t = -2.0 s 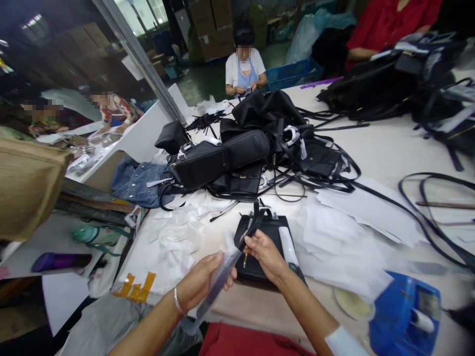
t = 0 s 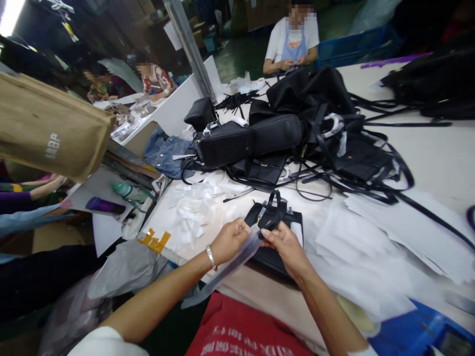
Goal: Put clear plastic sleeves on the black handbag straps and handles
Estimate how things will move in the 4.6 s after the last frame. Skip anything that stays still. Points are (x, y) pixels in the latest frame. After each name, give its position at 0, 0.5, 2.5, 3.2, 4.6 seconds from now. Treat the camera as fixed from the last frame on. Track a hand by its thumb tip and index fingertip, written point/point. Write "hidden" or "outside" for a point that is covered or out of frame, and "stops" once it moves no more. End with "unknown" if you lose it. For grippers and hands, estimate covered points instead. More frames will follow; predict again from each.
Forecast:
black handbag with gold zipper: (275, 237) (267, 244) (263, 241) (268, 238) (279, 232)
long clear plastic sleeve: (226, 267) (230, 264) (211, 282) (244, 259) (249, 245)
left hand: (252, 230)/(248, 236) (223, 250)/(222, 263) unknown
right hand: (268, 230)/(263, 222) (272, 228)/(272, 222) (266, 241)/(265, 233) (260, 242)/(260, 236) (266, 227)/(266, 233)

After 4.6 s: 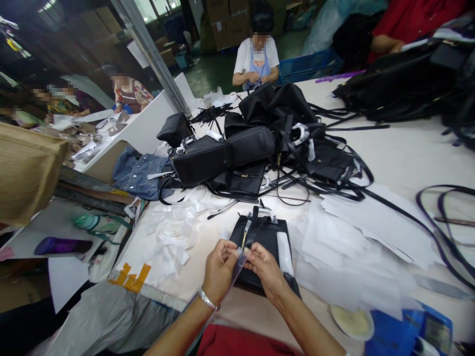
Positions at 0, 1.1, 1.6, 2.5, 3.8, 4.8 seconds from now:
long clear plastic sleeve: (235, 272) (236, 263) (235, 258) (235, 256) (234, 249) (255, 216)
left hand: (239, 253)/(236, 250) (247, 232)/(245, 230) (243, 230)/(242, 228) (244, 225)/(244, 223) (246, 219)/(250, 216) (250, 214)/(255, 211)
right hand: (250, 248)/(251, 254) (256, 231)/(256, 237) (255, 205)/(256, 209) (252, 215)/(250, 212) (265, 210)/(266, 208) (263, 212)/(258, 211)

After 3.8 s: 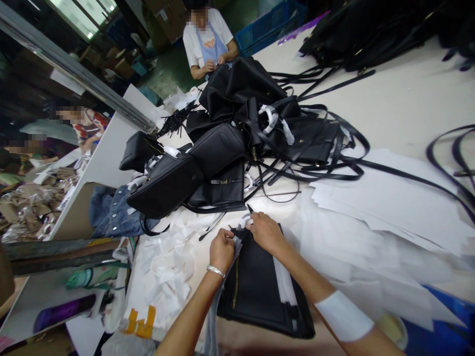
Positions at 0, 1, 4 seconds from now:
black handbag with gold zipper: (263, 282) (259, 283) (244, 294)
long clear plastic sleeve: (220, 287) (240, 235) (145, 325)
left hand: (230, 241)/(233, 236) (235, 233)/(240, 228) (140, 350)/(157, 343)
right hand: (249, 225)/(250, 221) (248, 227)/(243, 226) outside/(166, 330)

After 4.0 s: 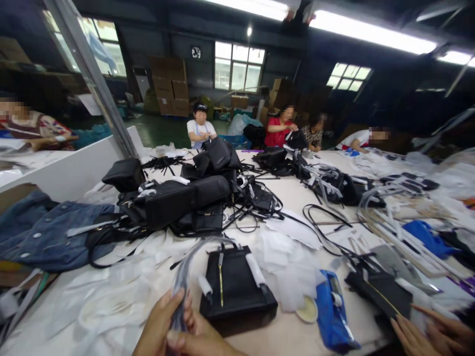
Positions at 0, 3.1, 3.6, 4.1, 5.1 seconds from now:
black handbag with gold zipper: (234, 287) (307, 194) stops
black handbag with long straps: (169, 205) (169, 205) (171, 201) (221, 316) (216, 316)
black handbag with white-wrapped trim: hidden hidden hidden (240, 213) (224, 241)
left hand: (188, 287)/(190, 297) (213, 230)/(208, 222) (170, 205)/(169, 203) (195, 337)/(193, 335) (186, 341)/(184, 318)
right hand: (183, 326)/(183, 303) (295, 201)/(296, 198) unknown

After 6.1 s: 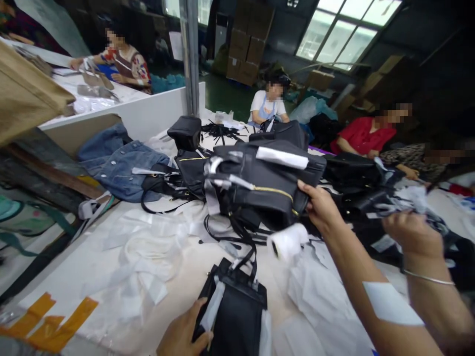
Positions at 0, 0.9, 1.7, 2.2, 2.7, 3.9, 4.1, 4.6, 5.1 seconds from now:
black handbag with long straps: (234, 316) (236, 325) (234, 355) outside outside (238, 341) (230, 343) (230, 326) (235, 310)
black handbag with white-wrapped trim: (266, 183) (238, 159) stops
left hand: (205, 333)/(206, 300) (208, 335)/(208, 302) (211, 331)/(211, 305) outside outside outside outside outside (189, 354)/(192, 355)
right hand: (300, 184)/(301, 187) (245, 241)/(247, 241) (333, 245)/(373, 214) outside outside (242, 335)/(231, 320) (236, 320)/(227, 308) (234, 305)/(230, 292) outside/(204, 347)

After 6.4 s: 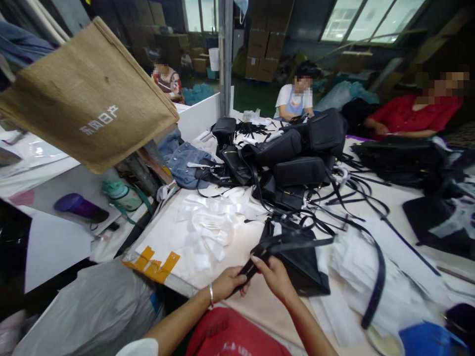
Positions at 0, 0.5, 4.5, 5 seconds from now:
black handbag with long straps: (293, 259) (296, 260) (309, 270) (309, 270)
clear plastic sleeve: hidden hidden (220, 249) (228, 266)
left hand: (248, 276)/(248, 281) (238, 270)/(234, 276) (219, 244)/(217, 248) (226, 250)/(223, 254)
right hand: (254, 258)/(253, 263) (262, 257)/(263, 256) (367, 323)/(363, 326) (235, 270)/(234, 269)

